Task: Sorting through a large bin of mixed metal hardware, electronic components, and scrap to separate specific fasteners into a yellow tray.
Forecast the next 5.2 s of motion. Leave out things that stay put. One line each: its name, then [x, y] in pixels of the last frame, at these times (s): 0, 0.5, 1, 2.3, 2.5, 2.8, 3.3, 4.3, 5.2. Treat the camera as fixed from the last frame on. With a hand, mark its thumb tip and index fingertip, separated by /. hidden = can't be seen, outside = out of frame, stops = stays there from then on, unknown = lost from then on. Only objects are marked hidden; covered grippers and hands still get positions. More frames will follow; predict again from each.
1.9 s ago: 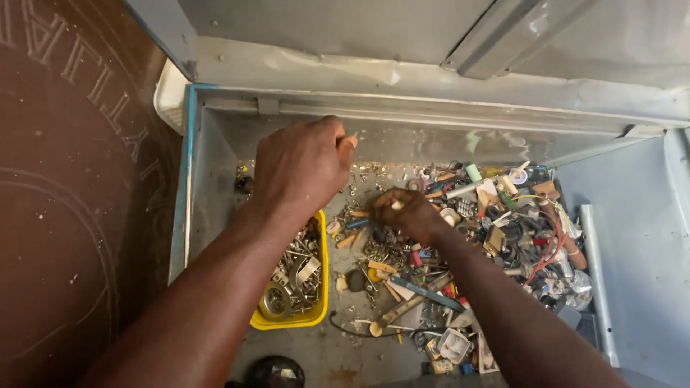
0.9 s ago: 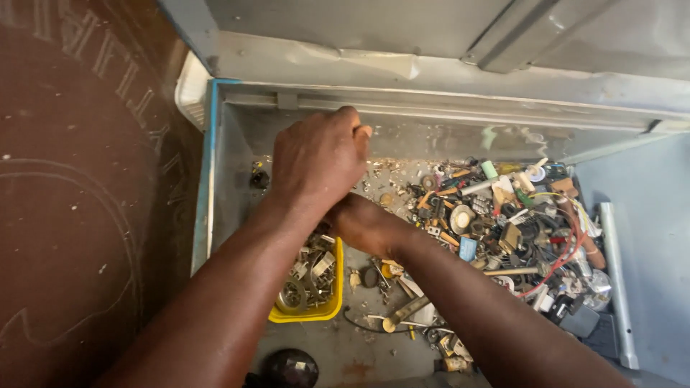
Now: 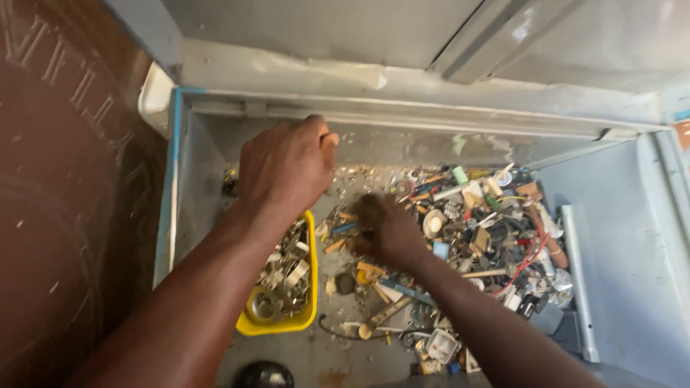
short blue plastic stick: [344, 228] [344, 228] [344, 228] hidden hidden hidden [357, 236] [341, 223] [341, 223]
handful of nuts and washers: hidden hidden [375, 243] [367, 243] [362, 240] [362, 248] [370, 239] [288, 259] hidden
right hand: [350, 245]/[353, 212] [352, 254]/[364, 226] [394, 199]/[401, 190] [364, 270]/[354, 225] [346, 263]/[352, 223] [344, 280]/[354, 236] [359, 244]/[362, 231] [260, 268]/[266, 249] [282, 277]/[281, 269]

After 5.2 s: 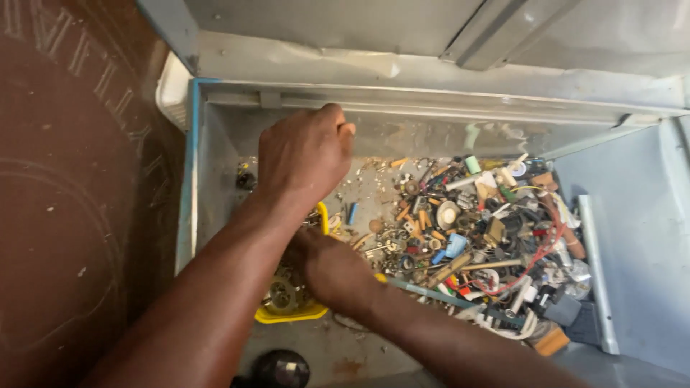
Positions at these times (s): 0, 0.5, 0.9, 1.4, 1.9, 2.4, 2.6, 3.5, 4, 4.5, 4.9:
right hand: [295, 266]/[294, 257] [416, 245]/[412, 227] [435, 213]/[437, 201] [452, 212]/[450, 198] [436, 231]/[438, 201] [489, 226]/[509, 213] [533, 246]/[544, 231] [456, 211]/[455, 190] [456, 207]/[459, 169] [498, 216]/[506, 210] [449, 194]/[468, 177]

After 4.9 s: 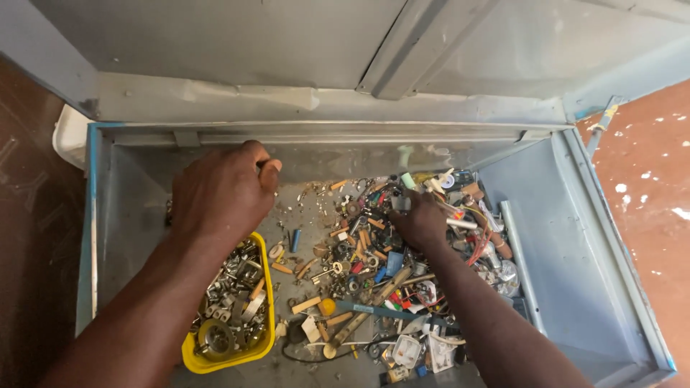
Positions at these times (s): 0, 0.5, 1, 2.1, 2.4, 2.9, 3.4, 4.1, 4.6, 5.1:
handful of mixed hardware and pegs: hidden hidden hidden hidden hidden [358, 238] [350, 228] [337, 250] [367, 216] [265, 255]
right hand: [391, 213]/[407, 195] [433, 198]/[440, 185] [397, 188]/[401, 179] [375, 219]/[373, 213] [396, 201]/[402, 220] [439, 239]/[451, 233] [336, 243]/[352, 208] [342, 266]/[337, 240] [366, 234]/[362, 216] [265, 278]/[269, 249]

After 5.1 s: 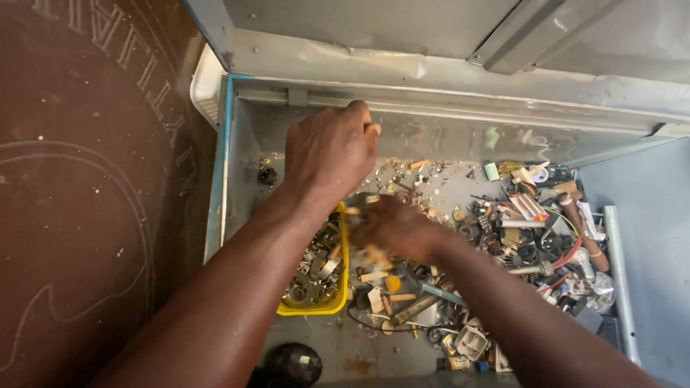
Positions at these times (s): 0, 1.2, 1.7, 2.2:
handful of mixed hardware and pegs: [362, 216] [318, 267] stops
right hand: [351, 239]/[352, 214] [365, 247]/[353, 236] [327, 286]/[326, 284] [470, 227]/[463, 222]

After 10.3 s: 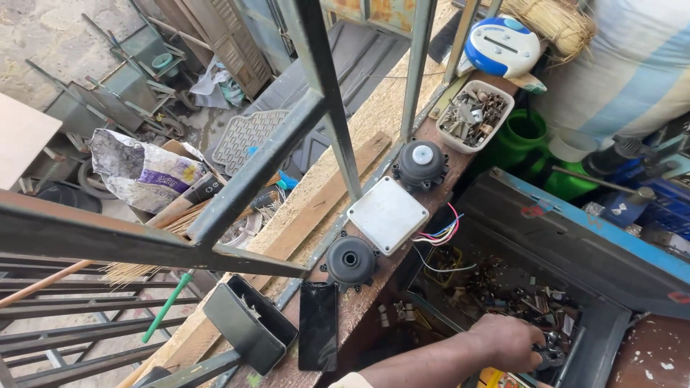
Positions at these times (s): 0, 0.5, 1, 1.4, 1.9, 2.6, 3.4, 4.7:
left hand: [539, 356]/[542, 343] [541, 359]/[541, 350] [539, 368]/[545, 362] [510, 350]/[508, 344] [541, 361]/[535, 347] outside outside outside

